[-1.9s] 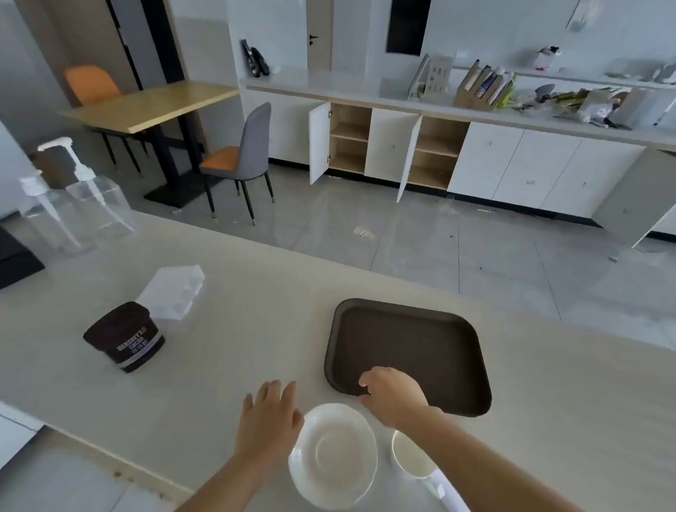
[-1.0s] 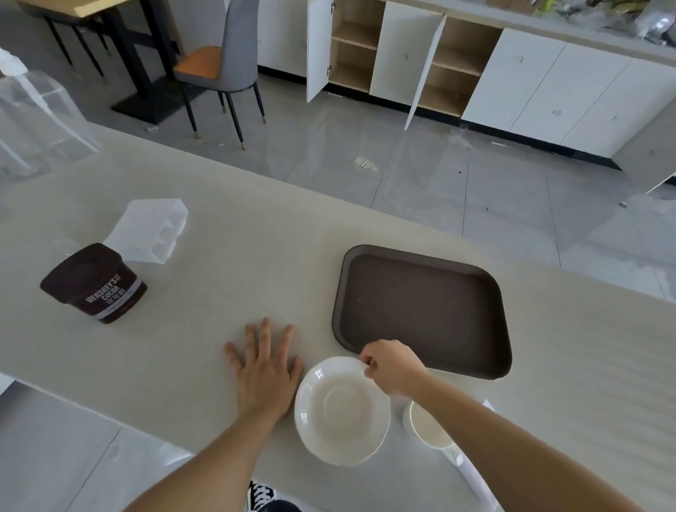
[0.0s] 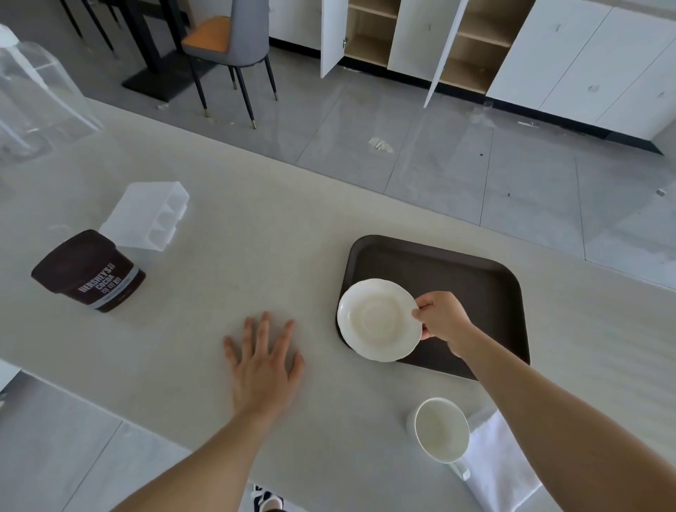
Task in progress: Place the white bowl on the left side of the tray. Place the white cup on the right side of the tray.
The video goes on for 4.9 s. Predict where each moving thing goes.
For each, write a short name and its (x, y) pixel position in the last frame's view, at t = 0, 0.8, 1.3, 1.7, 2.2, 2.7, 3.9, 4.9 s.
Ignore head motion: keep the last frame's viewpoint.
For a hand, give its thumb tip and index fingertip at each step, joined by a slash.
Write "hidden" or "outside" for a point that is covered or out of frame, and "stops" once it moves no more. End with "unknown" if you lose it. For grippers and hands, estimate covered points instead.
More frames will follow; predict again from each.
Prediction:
white cup: (439, 431) (439, 431) (439, 431) (437, 423) (459, 363) (453, 335) stops
folded white napkin: (500, 462) (500, 462) (500, 462) (500, 462) (500, 462) (500, 462) (500, 462) (507, 483)
right hand: (420, 314)/(411, 316) (451, 335)/(444, 335) (440, 474)/(458, 411) (453, 450)/(465, 467) (479, 394)/(482, 398) (471, 356)/(471, 366) (502, 404)/(503, 393) (488, 460)/(510, 463)

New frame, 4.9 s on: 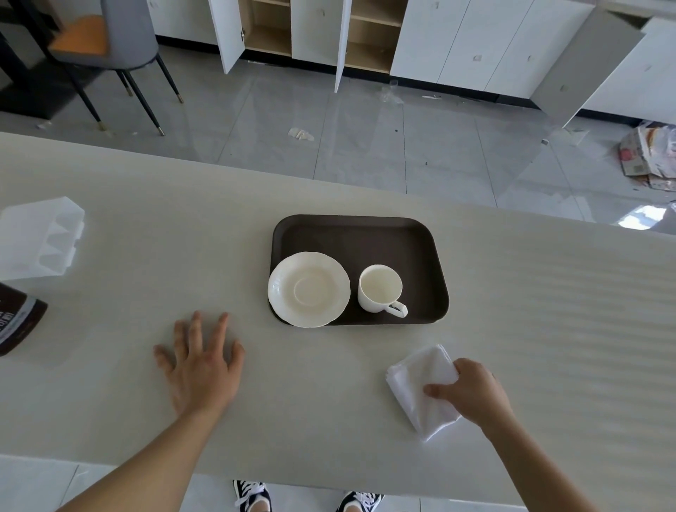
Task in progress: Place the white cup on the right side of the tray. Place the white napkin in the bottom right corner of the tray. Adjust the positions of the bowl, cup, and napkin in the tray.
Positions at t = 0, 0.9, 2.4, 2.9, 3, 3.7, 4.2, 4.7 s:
white bowl: (308, 289) (308, 289) (308, 289) (308, 289) (309, 290) (310, 283) (307, 253) (306, 241)
folded white napkin: (425, 392) (448, 264) (435, 283) (396, 222) stops
left hand: (234, 347)/(221, 320) (236, 346)/(222, 320) (238, 325)/(224, 300) (249, 323)/(232, 304) stops
right hand: (425, 387)/(443, 385) (449, 277)/(456, 275) (421, 265)/(416, 263) (330, 249)/(330, 243) (326, 254)/(327, 247) (327, 251)/(324, 253) (338, 234)/(335, 237) (342, 236)/(339, 236)

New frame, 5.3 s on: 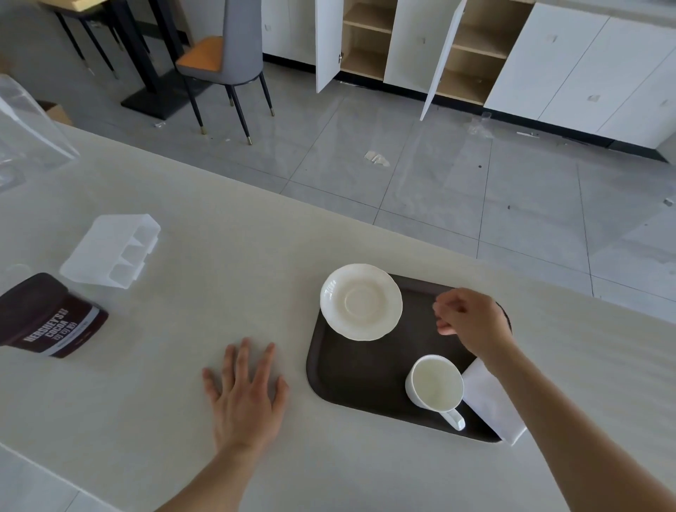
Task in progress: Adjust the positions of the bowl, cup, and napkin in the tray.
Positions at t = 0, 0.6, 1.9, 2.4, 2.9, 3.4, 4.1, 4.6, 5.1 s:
white cup: (435, 384) (434, 383) (434, 313) (432, 311) stops
folded white napkin: (492, 401) (492, 401) (492, 401) (492, 401) (492, 401) (492, 401) (492, 401) (492, 401) (581, 414)
right hand: (439, 307)/(437, 305) (450, 420)/(461, 416) (443, 334)/(447, 350) (430, 330)/(432, 349) (424, 326)/(425, 342) (423, 326)/(426, 343) (421, 326)/(425, 342) (528, 377)/(526, 380) (535, 389)/(542, 404)

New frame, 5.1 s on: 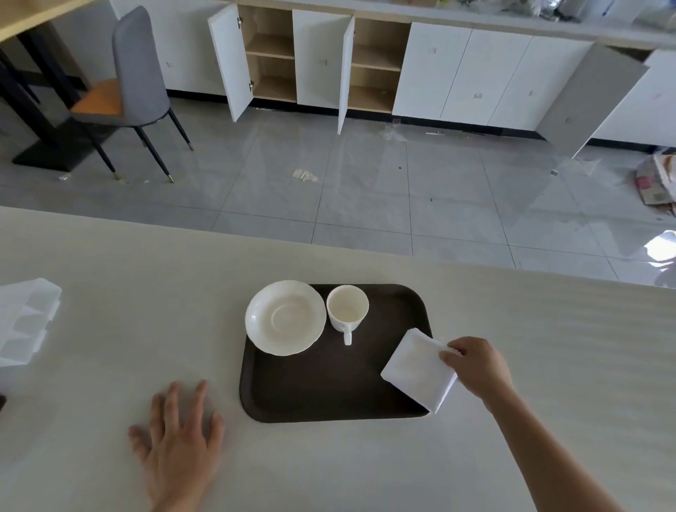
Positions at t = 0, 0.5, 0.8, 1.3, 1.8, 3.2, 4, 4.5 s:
folded white napkin: (420, 369) (401, 351) (401, 356) (413, 353) (407, 343) (397, 316) stops
left hand: (219, 418)/(203, 386) (218, 418)/(204, 387) (217, 417)/(198, 388) (393, 386)/(383, 367) (364, 378)/(375, 382) (399, 369)/(393, 333) (401, 359)/(392, 324) (411, 363)/(396, 320)
right hand: (449, 357)/(456, 369) (426, 349)/(422, 357) (426, 365)/(432, 376) (430, 378)/(428, 355) (422, 376)/(429, 375) (413, 330)/(411, 303) (400, 326)/(404, 301) (410, 336)/(411, 308)

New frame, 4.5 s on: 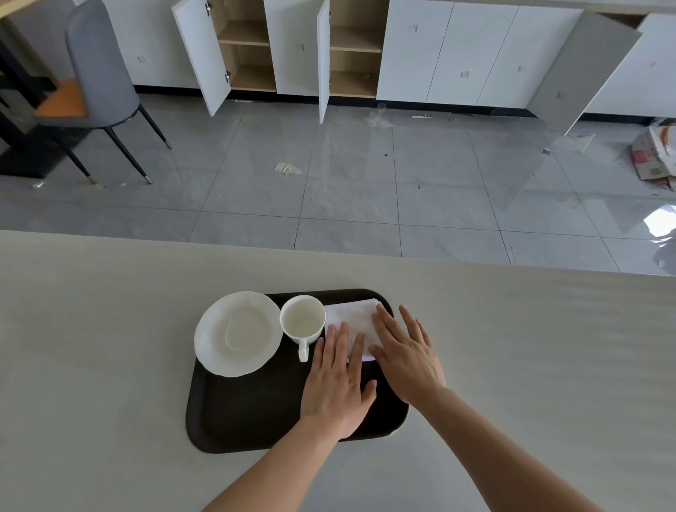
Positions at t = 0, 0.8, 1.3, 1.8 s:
left hand: (374, 377)/(358, 331) (366, 387)/(356, 338) (328, 384)/(313, 328) (240, 326)/(192, 251)
right hand: (375, 346)/(377, 315) (373, 356)/(376, 328) (360, 356)/(365, 319) (292, 307)/(299, 250)

